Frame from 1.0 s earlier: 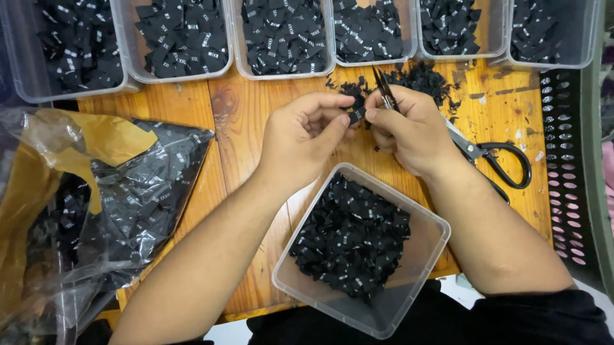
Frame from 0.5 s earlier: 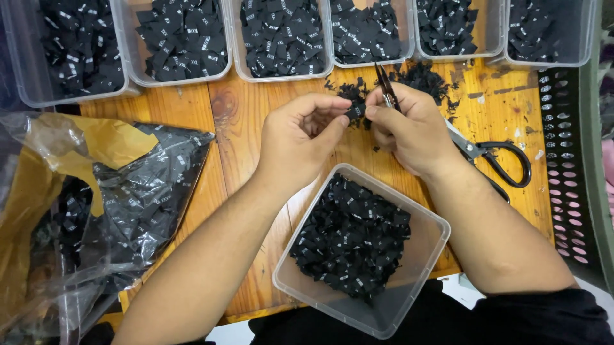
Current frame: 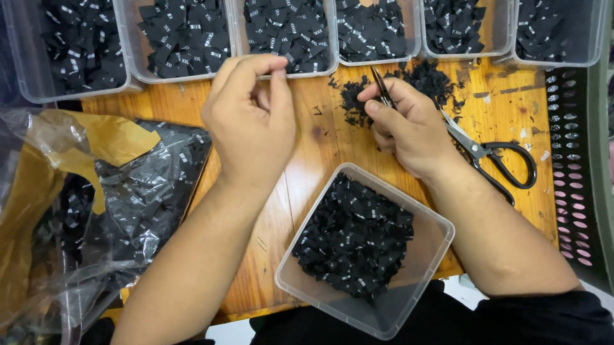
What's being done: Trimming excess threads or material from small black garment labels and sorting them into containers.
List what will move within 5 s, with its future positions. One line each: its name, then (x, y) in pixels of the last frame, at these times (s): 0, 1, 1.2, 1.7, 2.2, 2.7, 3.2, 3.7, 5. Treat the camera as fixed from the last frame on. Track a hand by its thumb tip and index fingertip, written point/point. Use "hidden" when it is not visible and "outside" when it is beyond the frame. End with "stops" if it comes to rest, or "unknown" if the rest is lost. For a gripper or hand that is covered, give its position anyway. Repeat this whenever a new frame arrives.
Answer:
black thread snips: (383, 90) (378, 92) (378, 95) (374, 99) stops
left hand: (272, 71)/(287, 64) (352, 216)/(364, 220) (338, 225)/(348, 223) (341, 228)/(344, 218) (345, 207)/(349, 214) (352, 204)/(380, 189) (370, 207)/(379, 209) (369, 203)/(378, 206) (371, 280)/(366, 232)
right hand: (370, 103)/(365, 100) (363, 106)/(359, 107) (361, 108)/(357, 110) (357, 112)/(355, 114) (357, 111)/(355, 114) (354, 113)/(352, 111) stops

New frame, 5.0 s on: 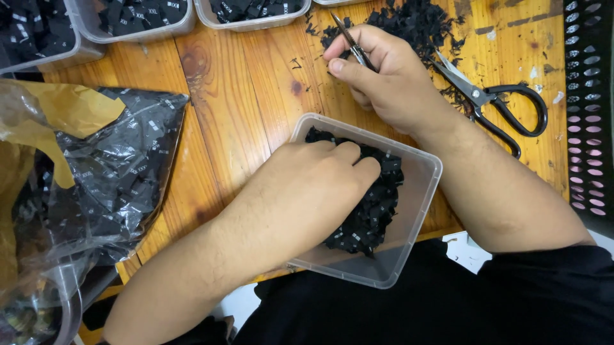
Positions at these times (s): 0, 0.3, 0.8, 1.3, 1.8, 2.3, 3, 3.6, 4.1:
black thread snips: (352, 43) (352, 44) (353, 47) (367, 41) (374, 41) (364, 44) (365, 43) (339, 51) (336, 56)
small black garment label: hidden hidden hidden (336, 72) (329, 68) (329, 61) (331, 64) (324, 47) (327, 52)
left hand: (361, 240)/(351, 190) (358, 250)/(353, 191) (356, 159)/(349, 168) (319, 75)/(324, 68) (314, 74)/(321, 48) (320, 56)/(316, 43) (326, 64)/(323, 58) (316, 50)/(314, 47) (317, 54)/(313, 47)
right hand: (332, 62)/(330, 60) (331, 63)/(330, 62) (330, 63)/(330, 65) (341, 62)/(333, 62) (339, 62)/(345, 68) (333, 72)/(340, 68) (337, 63)/(339, 65) (346, 61)/(338, 81) (340, 68)/(333, 77)

